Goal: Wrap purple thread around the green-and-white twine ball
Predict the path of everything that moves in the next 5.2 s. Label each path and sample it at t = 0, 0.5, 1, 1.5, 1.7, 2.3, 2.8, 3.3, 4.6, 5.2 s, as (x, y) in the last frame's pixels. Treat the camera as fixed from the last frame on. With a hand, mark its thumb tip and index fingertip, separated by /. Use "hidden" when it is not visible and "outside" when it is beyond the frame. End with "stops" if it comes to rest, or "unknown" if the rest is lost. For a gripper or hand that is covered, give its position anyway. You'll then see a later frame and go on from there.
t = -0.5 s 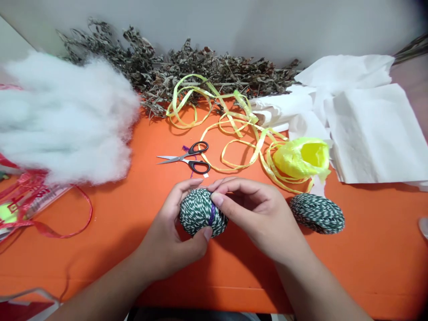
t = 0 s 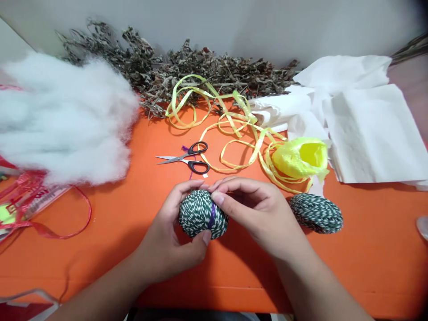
left hand: (208, 230)/(204, 187) (207, 231)/(207, 192) (205, 235)/(208, 193) (206, 222)/(204, 179) (205, 218)/(206, 187) (205, 223)/(205, 191) stops
right hand: (209, 200)/(214, 197) (210, 200)/(214, 198) (211, 200)/(215, 201) (210, 199)/(210, 199) (206, 203)/(207, 205) (207, 204)/(208, 205) (208, 204)/(209, 206) (210, 204)/(211, 206) (211, 200)/(214, 203) (210, 200)/(213, 202)

